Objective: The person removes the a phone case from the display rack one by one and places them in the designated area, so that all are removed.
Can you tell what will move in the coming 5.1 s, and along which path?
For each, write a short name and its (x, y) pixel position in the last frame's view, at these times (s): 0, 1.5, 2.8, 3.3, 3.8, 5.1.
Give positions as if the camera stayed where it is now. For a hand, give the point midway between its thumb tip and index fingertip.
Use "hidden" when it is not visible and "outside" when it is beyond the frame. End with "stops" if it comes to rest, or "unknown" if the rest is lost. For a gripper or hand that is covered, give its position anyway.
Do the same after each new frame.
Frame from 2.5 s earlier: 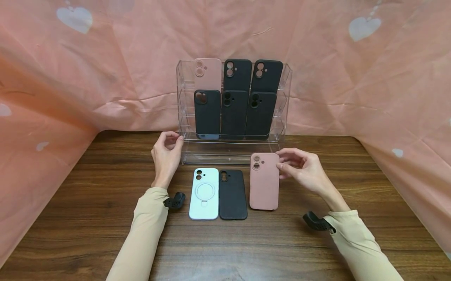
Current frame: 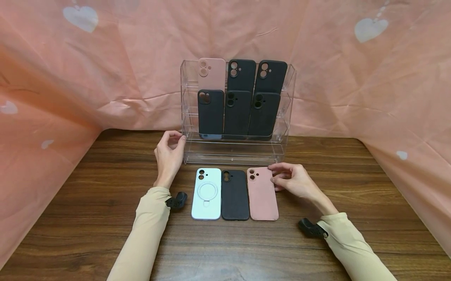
right hand: (274, 175) (272, 177) (278, 166) (284, 151) (289, 134) (287, 105)

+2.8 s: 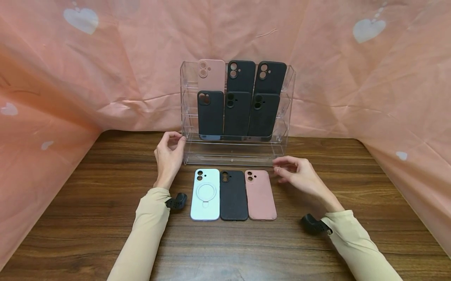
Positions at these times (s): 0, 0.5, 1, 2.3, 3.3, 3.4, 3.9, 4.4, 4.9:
right hand: (278, 167) (284, 152) (289, 134) (286, 106) (281, 99) (281, 99) (281, 103) stops

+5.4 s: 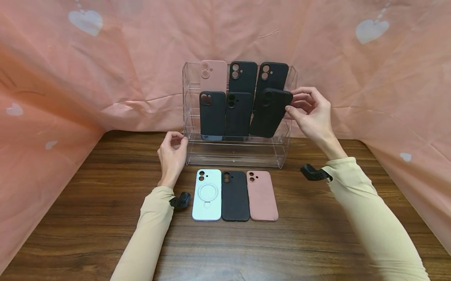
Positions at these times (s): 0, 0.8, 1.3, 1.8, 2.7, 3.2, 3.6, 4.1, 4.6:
black phone case: (271, 113) (272, 132) (275, 151) (279, 165) (293, 187) (295, 193) (293, 194) (291, 194) (289, 196)
right hand: (293, 100) (297, 118) (297, 135) (300, 146) (311, 166) (309, 172) (304, 174) (301, 175) (300, 176)

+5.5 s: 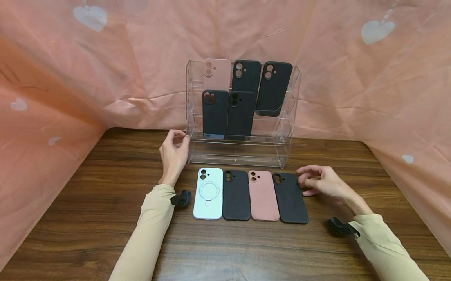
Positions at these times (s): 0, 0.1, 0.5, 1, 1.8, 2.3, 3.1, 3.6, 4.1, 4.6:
right hand: (302, 177) (303, 176) (307, 168) (310, 152) (297, 131) (284, 123) (268, 115) (261, 114) (258, 115) (257, 113)

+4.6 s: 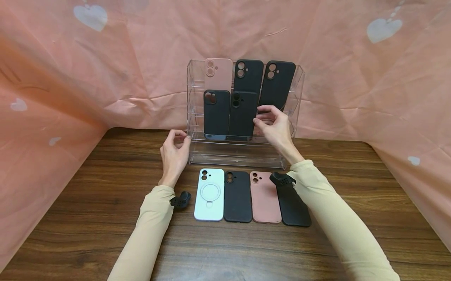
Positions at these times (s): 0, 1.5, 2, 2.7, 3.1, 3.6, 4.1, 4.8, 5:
black phone case: (243, 115) (252, 116) (258, 120) (275, 129) (283, 138) (289, 145) (303, 155) (321, 167) (324, 171)
right hand: (259, 113) (271, 112) (276, 117) (294, 127) (303, 135) (309, 142) (323, 152) (342, 164) (345, 168)

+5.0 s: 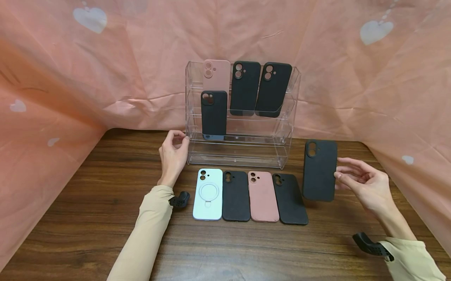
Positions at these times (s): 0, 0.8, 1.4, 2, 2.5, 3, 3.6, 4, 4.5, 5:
black phone case: (320, 170) (321, 188) (319, 195) (318, 199) stops
right hand: (340, 167) (338, 182) (336, 189) (332, 191) (332, 191) (331, 192) (333, 187) (333, 180) (329, 166) (317, 152)

